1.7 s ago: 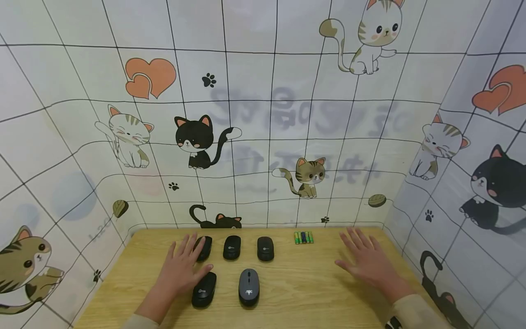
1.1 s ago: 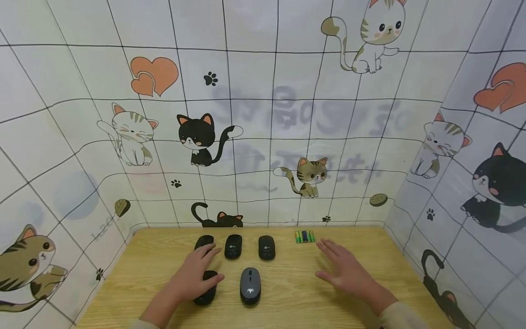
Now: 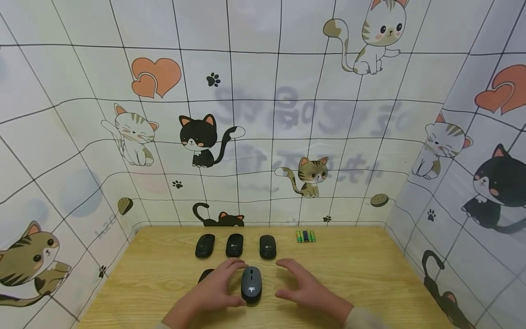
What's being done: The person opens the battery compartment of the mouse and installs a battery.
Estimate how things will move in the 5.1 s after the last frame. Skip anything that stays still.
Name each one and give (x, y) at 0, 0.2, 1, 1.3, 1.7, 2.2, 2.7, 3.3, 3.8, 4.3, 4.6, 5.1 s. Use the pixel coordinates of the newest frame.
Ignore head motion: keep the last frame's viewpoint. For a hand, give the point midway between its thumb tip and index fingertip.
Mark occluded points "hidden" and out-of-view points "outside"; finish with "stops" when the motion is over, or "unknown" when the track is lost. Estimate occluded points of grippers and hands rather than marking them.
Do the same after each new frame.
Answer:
gray and black wireless mouse: (251, 284) (251, 284) (252, 286) (251, 286) (255, 276) (261, 273) (265, 272) (269, 282) (269, 287) (270, 290) (269, 293) (271, 295)
left hand: (251, 284) (255, 287) (256, 292) (257, 290) (259, 279) (263, 275) (267, 273) (271, 276) (272, 277) (271, 276) (272, 278) (273, 280)
right hand: (279, 277) (270, 281) (254, 290) (254, 288) (258, 278) (265, 275) (271, 270) (270, 269) (273, 270) (274, 272) (273, 277) (274, 280)

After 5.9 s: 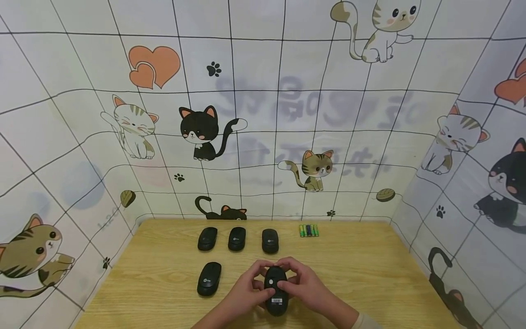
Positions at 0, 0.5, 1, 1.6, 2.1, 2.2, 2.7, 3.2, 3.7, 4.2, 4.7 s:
black battery cover: (276, 271) (278, 266) (282, 261) (296, 255) (309, 250) stops
right hand: (279, 274) (281, 268) (285, 262) (298, 257) (312, 250) stops

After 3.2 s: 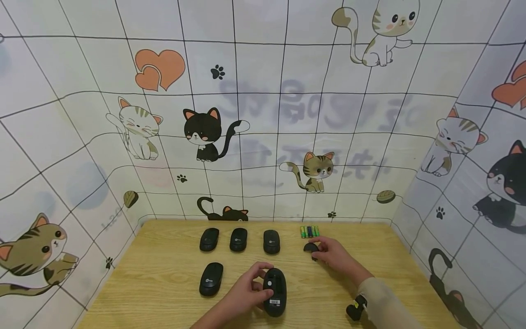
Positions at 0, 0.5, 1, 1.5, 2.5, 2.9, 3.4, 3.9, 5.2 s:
green battery: (317, 231) (317, 231) (317, 231) (317, 231) (317, 231) (317, 231) (317, 230) (323, 232) (296, 254)
right hand: (313, 248) (314, 248) (315, 248) (315, 249) (323, 229) (321, 228) (321, 231) (326, 229) (297, 251)

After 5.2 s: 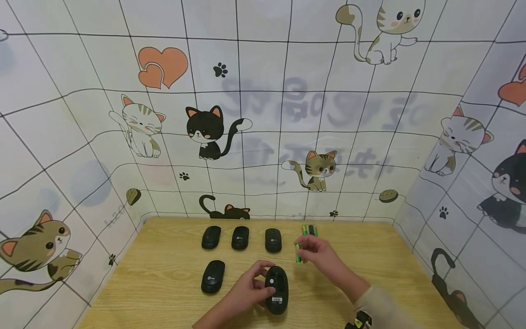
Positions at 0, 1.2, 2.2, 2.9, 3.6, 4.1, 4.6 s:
green battery: (298, 253) (284, 279) (283, 281) (284, 276) stops
right hand: (299, 249) (284, 271) (283, 276) (283, 271) (284, 268) stops

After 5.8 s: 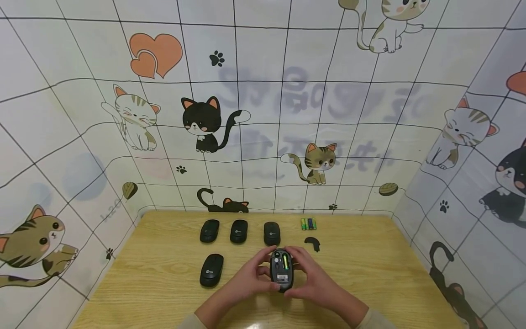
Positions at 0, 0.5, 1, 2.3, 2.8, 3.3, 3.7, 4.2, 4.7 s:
gray and black wireless mouse: (282, 270) (286, 267) (294, 256) (300, 242) (299, 243) (301, 243) (303, 244) stops
green battery: (286, 261) (289, 259) (295, 248) (302, 238) stops
left hand: (282, 266) (286, 266) (294, 255) (298, 244) (298, 245) (298, 243) (299, 244) (297, 241) (281, 233)
right hand: (286, 270) (290, 267) (297, 254) (303, 243) (303, 243) (303, 243) (304, 243) (304, 236) (290, 231)

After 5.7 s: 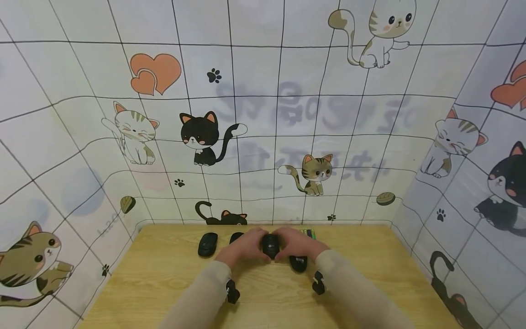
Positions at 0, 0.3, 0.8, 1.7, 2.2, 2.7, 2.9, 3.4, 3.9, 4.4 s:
black wireless mouse: (270, 246) (270, 245) (271, 243) (274, 256) (277, 272) (279, 284) (278, 283) (280, 283) (278, 280) (278, 279)
left hand: (274, 247) (275, 248) (274, 244) (275, 256) (278, 271) (280, 283) stops
right hand: (276, 246) (276, 248) (276, 243) (279, 256) (282, 271) (283, 283) (282, 284) (283, 286) (283, 283) (284, 278)

